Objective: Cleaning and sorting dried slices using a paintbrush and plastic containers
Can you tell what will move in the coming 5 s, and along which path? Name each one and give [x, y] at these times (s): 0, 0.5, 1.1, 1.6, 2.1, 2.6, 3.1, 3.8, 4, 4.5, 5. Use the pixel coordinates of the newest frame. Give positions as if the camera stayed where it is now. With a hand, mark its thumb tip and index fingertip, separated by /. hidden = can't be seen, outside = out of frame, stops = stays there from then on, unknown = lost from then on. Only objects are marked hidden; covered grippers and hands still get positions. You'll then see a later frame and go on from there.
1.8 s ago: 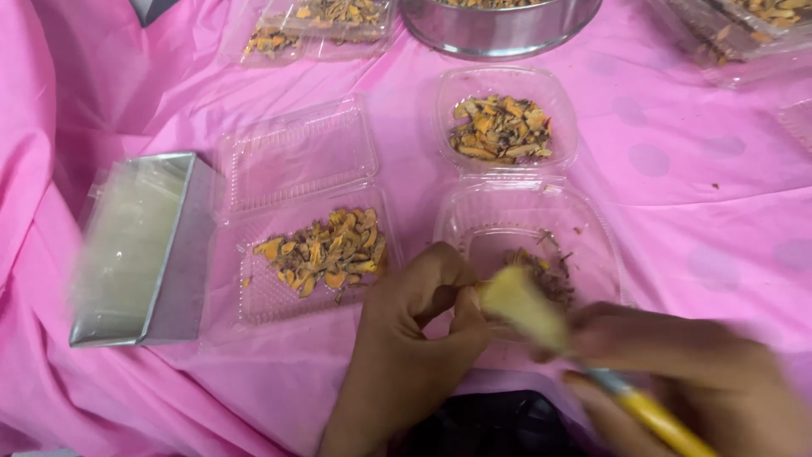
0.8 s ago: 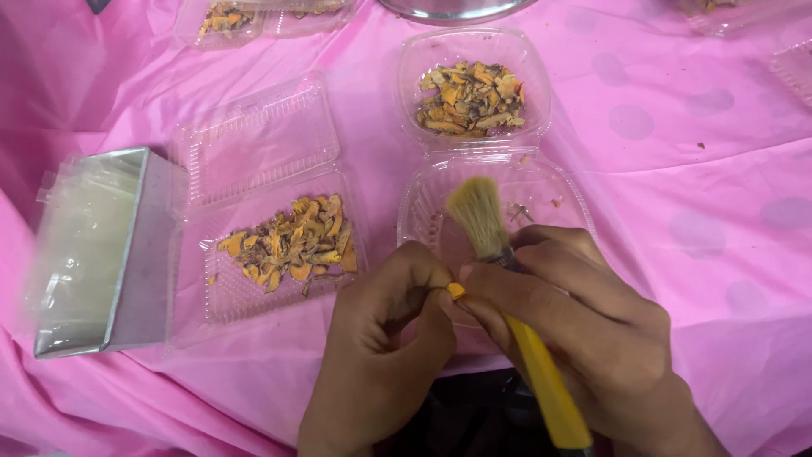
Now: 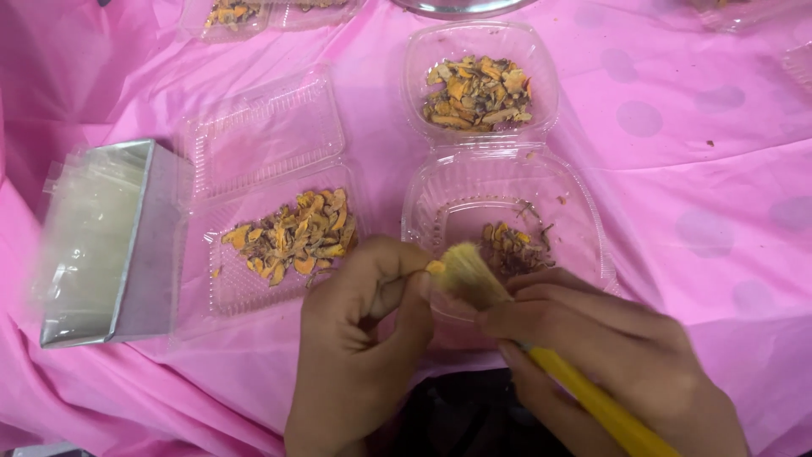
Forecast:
yellow-handled paintbrush: [558, 368] [611, 287] [517, 232] [532, 272] [537, 284] [586, 364] [629, 342] [561, 305] [567, 311] [635, 315] [578, 263]
thin orange dried slice: hidden hidden hidden [463, 249] [464, 257] [432, 266] [448, 255] [468, 269] [453, 269] [448, 261] hidden
left hand: [431, 284]/[439, 286] [293, 239]/[297, 249] [418, 260]/[433, 252] [460, 266]/[459, 284] [458, 268]/[460, 273] [442, 270]/[439, 283] [444, 277]/[438, 278] [447, 293]/[449, 286] [445, 286]/[446, 286] [430, 282]/[429, 283] [298, 235]/[299, 247]
right hand: [503, 348]/[485, 326] [535, 257]/[494, 233] [535, 239]/[494, 258] [477, 265]/[474, 254] [489, 271]/[472, 256] [517, 316]/[495, 274] [548, 315]/[535, 273] [491, 282]/[475, 256] [476, 283]/[462, 270] [563, 312]/[544, 261] [550, 252]/[486, 226]

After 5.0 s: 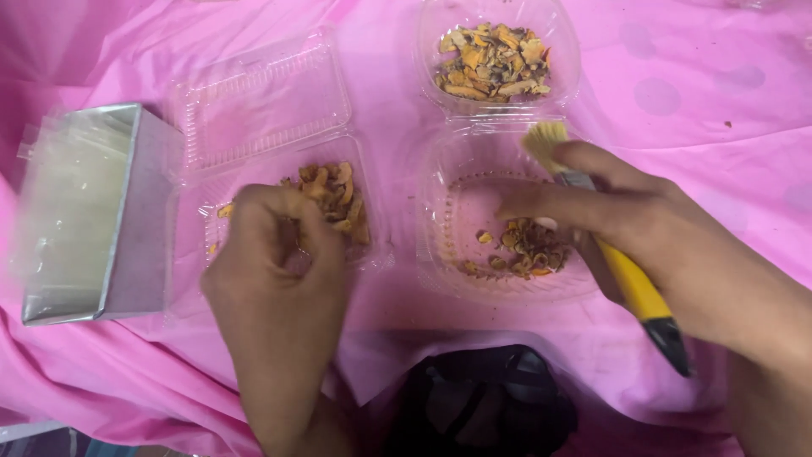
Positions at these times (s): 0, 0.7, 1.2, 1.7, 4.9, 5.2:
yellow-handled paintbrush: [606, 248] [557, 225] [686, 204] [607, 283] [730, 238] [556, 282]
left hand: [311, 211]/[314, 223] [457, 245]/[458, 257] [443, 272]/[452, 238] [441, 278]/[438, 260] [397, 325]/[414, 261] [414, 265]/[417, 219]
right hand: [577, 236]/[510, 207] [503, 243]/[498, 240] [610, 203]/[607, 174] [522, 278]/[532, 278] [708, 223]/[684, 183] [495, 294]/[486, 290]

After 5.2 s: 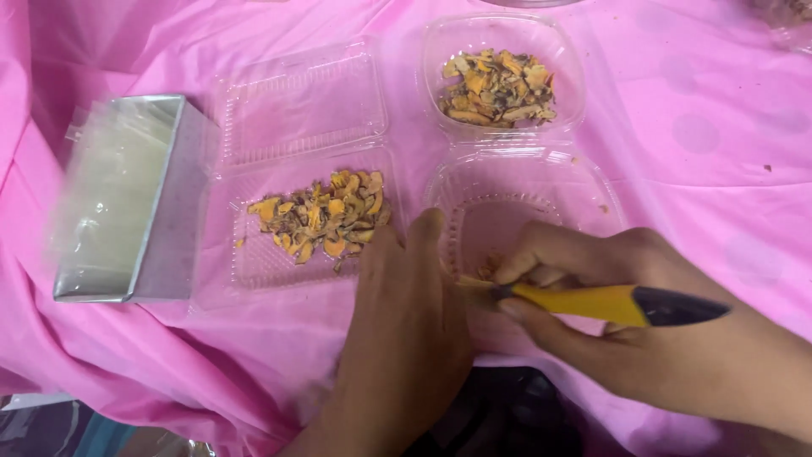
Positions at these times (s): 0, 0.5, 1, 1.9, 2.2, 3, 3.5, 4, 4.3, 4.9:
yellow-handled paintbrush: [586, 302] [634, 284] [606, 282] [647, 249] [581, 248] [738, 194] [659, 215] [655, 217] [646, 222] [646, 223]
left hand: [440, 271]/[447, 226] [436, 287]/[458, 229] [435, 276]/[455, 225] [433, 287]/[458, 236] [436, 281]/[458, 237] [486, 254]/[493, 274] [491, 234]/[515, 234] [452, 238]/[467, 244] [496, 241]/[506, 239] [516, 225]/[530, 234]
right hand: [522, 308]/[513, 303] [557, 305]/[540, 304] [510, 288]/[508, 294] [588, 286]/[556, 279] [530, 272]/[497, 275] [679, 159]/[684, 143] [626, 193]/[609, 176] [622, 197]/[607, 179] [618, 202]/[604, 182] [617, 204]/[605, 181]

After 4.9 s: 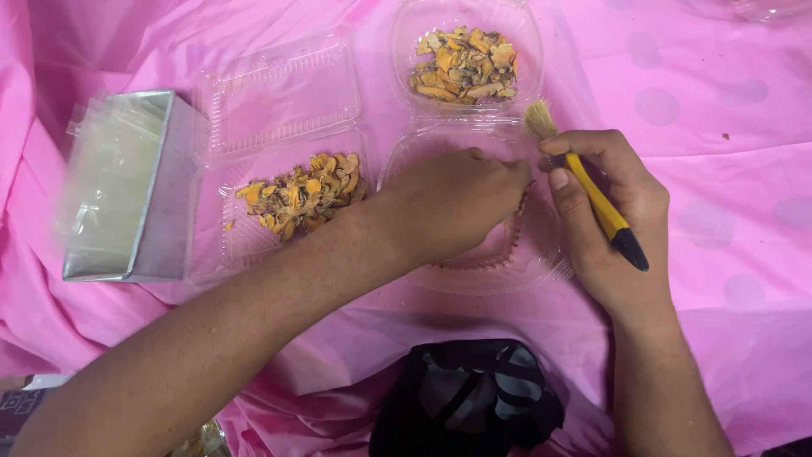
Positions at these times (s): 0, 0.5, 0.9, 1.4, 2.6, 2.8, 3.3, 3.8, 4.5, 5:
yellow-handled paintbrush: [586, 185] [588, 183] [681, 227] [619, 250] [611, 276] [618, 276] [653, 272] [647, 278] [657, 269] [665, 262]
pinch of brownish dried slice bits: hidden hidden [503, 175] [484, 172] [483, 163] [479, 186] [482, 178] [474, 173] [478, 188] [477, 185]
left hand: [481, 197]/[495, 205] [485, 203]/[495, 210] [482, 209]/[460, 205] [464, 204]/[434, 196] [479, 180]/[445, 200] [458, 209]/[432, 208] [468, 200]/[440, 209] [463, 188]/[435, 209] [472, 205]/[435, 224] [463, 200]/[421, 209]
right hand: [560, 170]/[550, 149] [564, 165]/[552, 147] [645, 195]/[679, 173] [594, 239]/[600, 219] [591, 262]/[599, 239] [596, 264]/[611, 240] [612, 272]/[629, 235] [614, 256]/[605, 234] [628, 265]/[649, 236] [631, 255]/[652, 221]

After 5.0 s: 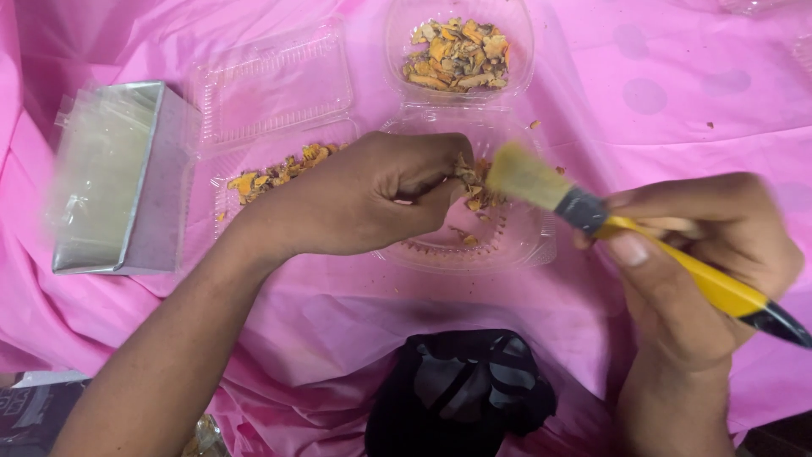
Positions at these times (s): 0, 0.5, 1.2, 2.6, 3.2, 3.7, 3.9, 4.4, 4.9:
yellow-handled paintbrush: [647, 244] [614, 259] [614, 240] [569, 216] [549, 168] [596, 144] [568, 153] [563, 154] [553, 152]
pinch of brownish dried slice bits: [464, 171] [464, 169] [241, 143] hidden hidden hidden hidden hidden hidden
left hand: [451, 187]/[410, 196] [430, 193]/[409, 194] [254, 167]/[224, 186] [362, 201]/[370, 210] [366, 203]/[371, 210] [462, 209]/[443, 210] [446, 195]/[457, 190] [482, 217]/[483, 196] [475, 216]/[484, 202]
right hand: [615, 238]/[634, 204] [580, 243]/[589, 226] [587, 221]/[613, 199] [511, 233]/[485, 223] [509, 199]/[486, 188] [568, 132]/[562, 134] [547, 153]/[545, 150] [542, 159]/[541, 153] [538, 156]/[534, 149]

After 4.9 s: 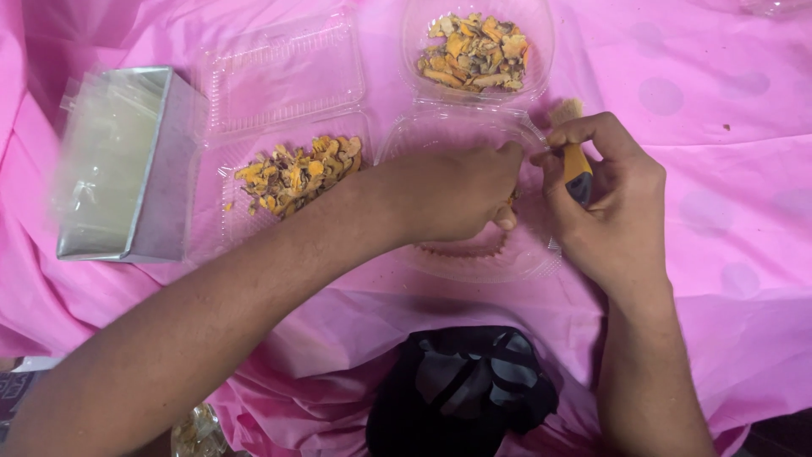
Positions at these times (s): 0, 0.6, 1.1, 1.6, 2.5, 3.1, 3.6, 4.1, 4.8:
yellow-handled paintbrush: [574, 152] [575, 154] [725, 175] [657, 230] [646, 242] [616, 244] [687, 260] [621, 280] [674, 266]
pinch of dark dried slice bits: hidden hidden [494, 151] [499, 147] [499, 147] [479, 161] [479, 171] [485, 126] [484, 147]
left hand: [490, 215]/[499, 201] [496, 197]/[514, 196] [456, 184]/[456, 196] [484, 153]/[458, 179] [488, 138]/[494, 143] [438, 163]/[440, 179] [428, 179]/[428, 191] [482, 134]/[463, 169] [472, 153]/[450, 180]
right hand: [558, 156]/[555, 149] [554, 155]/[551, 146] [714, 149]/[689, 143] [630, 225]/[632, 179] [630, 239]/[625, 203] [594, 249]/[589, 206] [650, 266]/[651, 210] [599, 251]/[589, 233] [641, 261]/[639, 212]

